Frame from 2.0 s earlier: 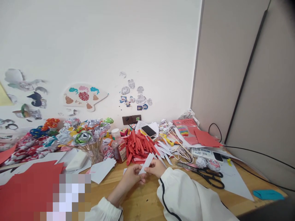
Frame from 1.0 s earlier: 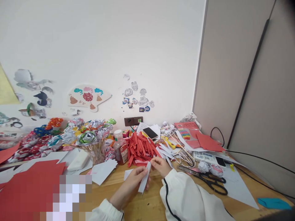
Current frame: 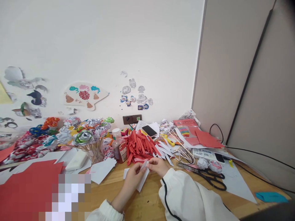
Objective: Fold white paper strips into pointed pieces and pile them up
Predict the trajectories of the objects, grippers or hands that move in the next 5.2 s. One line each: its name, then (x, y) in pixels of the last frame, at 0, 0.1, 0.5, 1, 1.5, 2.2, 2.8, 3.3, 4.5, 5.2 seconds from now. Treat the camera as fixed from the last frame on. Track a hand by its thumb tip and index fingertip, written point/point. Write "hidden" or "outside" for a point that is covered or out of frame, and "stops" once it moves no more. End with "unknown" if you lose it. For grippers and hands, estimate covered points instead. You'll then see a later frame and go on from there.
white paper strip: (143, 176) (144, 177) (143, 176) (145, 179) (144, 180) (144, 182) (144, 181) (146, 183) (148, 191) (149, 188)
left hand: (148, 166)/(147, 170) (148, 167)/(147, 171) (146, 167)/(147, 169) (147, 171)/(147, 173) (147, 168)/(147, 173) (146, 170)/(147, 172) (147, 168)/(147, 169) (147, 169)/(147, 173) (148, 172)/(144, 180) (147, 170)/(145, 175)
right hand: (147, 165)/(148, 166) (147, 165)/(149, 166) (149, 162)/(148, 165) (149, 164)/(148, 167) (148, 167)/(148, 166) (148, 167)/(148, 169) (149, 169)/(151, 172) (150, 169)/(151, 173) (150, 174)/(152, 177) (148, 171)/(150, 174)

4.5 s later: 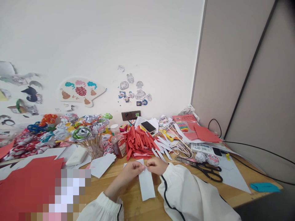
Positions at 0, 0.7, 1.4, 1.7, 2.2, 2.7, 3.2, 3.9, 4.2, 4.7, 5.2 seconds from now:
white paper strip: (147, 184) (148, 181) (143, 155) (143, 154) (144, 153) (144, 154) (144, 154) (144, 152) (144, 155) (142, 154) (140, 156)
left hand: (147, 166)/(143, 174) (146, 164)/(143, 169) (141, 158)/(142, 164) (142, 160)/(142, 164) (146, 162)/(144, 164) (146, 166)/(144, 155) (144, 165)/(145, 166) (146, 161)/(142, 158) (145, 162)/(144, 157) (143, 160)/(142, 155) (144, 159)/(141, 150)
right hand: (149, 168)/(151, 171) (147, 165)/(149, 168) (146, 165)/(143, 161) (146, 165)/(143, 164) (146, 160)/(146, 159) (147, 161)/(148, 155) (146, 162)/(148, 157) (147, 161)/(147, 157) (146, 162)/(146, 157) (143, 164)/(145, 156) (144, 165)/(145, 153)

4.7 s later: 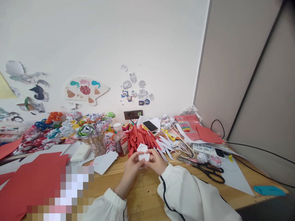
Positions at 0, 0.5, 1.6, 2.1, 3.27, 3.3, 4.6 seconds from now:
white paper strip: (143, 153) (142, 155) (146, 158) (145, 159) (148, 167) (148, 167) (146, 160)
left hand: (145, 158)/(144, 154) (146, 157)/(143, 149) (141, 156)/(139, 155) (139, 155)/(140, 155) (147, 163)/(147, 164) stops
right hand: (145, 163)/(146, 155) (145, 163)/(146, 152) (151, 154)/(150, 153) (152, 156)/(149, 156) (150, 162)/(148, 163) (150, 162)/(148, 163) (153, 152)/(150, 153)

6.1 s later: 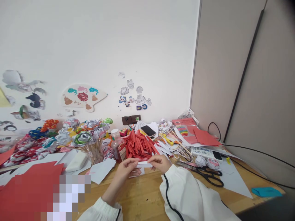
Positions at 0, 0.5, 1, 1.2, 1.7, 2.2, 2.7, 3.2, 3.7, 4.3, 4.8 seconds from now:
white paper strip: (144, 165) (144, 166) (145, 167) (145, 168) (146, 169) (145, 169) (143, 168) (144, 167) (144, 164) (142, 162) (151, 147)
left hand: (138, 162)/(139, 162) (141, 164)/(140, 165) (141, 163)/(139, 167) (143, 166)/(141, 171) (142, 166)/(141, 170) (144, 168)/(143, 167) (142, 167)/(141, 166) (144, 167)/(142, 161) (140, 162)/(138, 160) (138, 161)/(137, 160) (136, 162)/(136, 156)
right hand: (150, 162)/(148, 162) (149, 164)/(148, 166) (149, 164)/(149, 166) (149, 166)/(148, 167) (149, 166)/(148, 166) (148, 171)/(146, 168) (147, 168)/(146, 166) (146, 170)/(146, 166) (147, 165)/(150, 168) (148, 163)/(151, 167) (159, 150)/(157, 154)

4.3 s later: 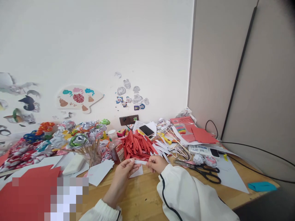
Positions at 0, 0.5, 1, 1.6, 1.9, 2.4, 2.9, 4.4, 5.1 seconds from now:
white paper strip: (141, 162) (149, 147) (160, 144) hidden hidden hidden hidden hidden hidden
white paper strip: (137, 172) (137, 172) (137, 171) (135, 173) (137, 177) (141, 172) (142, 173) (143, 165) (144, 165)
left hand: (136, 161)/(135, 161) (134, 162)/(134, 157) (137, 168)/(137, 171) (136, 162)/(136, 168) (140, 166)/(141, 168) (145, 169)/(146, 168) (144, 166)/(144, 172) (144, 174)/(142, 172) (141, 168)/(144, 171)
right hand: (146, 163)/(149, 167) (157, 149)/(155, 153) (165, 148)/(162, 143) (146, 166)/(142, 164) (145, 169)/(145, 167) (146, 162)/(147, 157) (147, 161)/(147, 157) (151, 154)/(151, 163) (152, 153)/(152, 161)

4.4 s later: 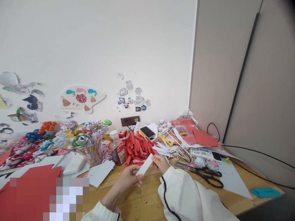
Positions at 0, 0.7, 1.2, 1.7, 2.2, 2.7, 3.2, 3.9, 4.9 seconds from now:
white paper strip: (145, 167) (146, 167) (139, 163) (142, 163) (143, 161) (143, 161) (144, 162) (143, 159) (141, 160)
left hand: (145, 176)/(143, 174) (142, 170)/(145, 173) (143, 169)/(141, 167) (143, 169)/(144, 169) (147, 174)/(146, 170) (147, 174)/(147, 168) (142, 175)/(144, 174) (144, 168)/(144, 170) (143, 167)/(141, 162)
right hand: (152, 156)/(152, 165) (153, 155)/(153, 163) (145, 174)/(142, 175) (144, 174)/(144, 173) (146, 170)/(146, 169) (146, 169)/(147, 163) (147, 168)/(147, 163) (146, 168)/(146, 162) (143, 172)/(144, 163)

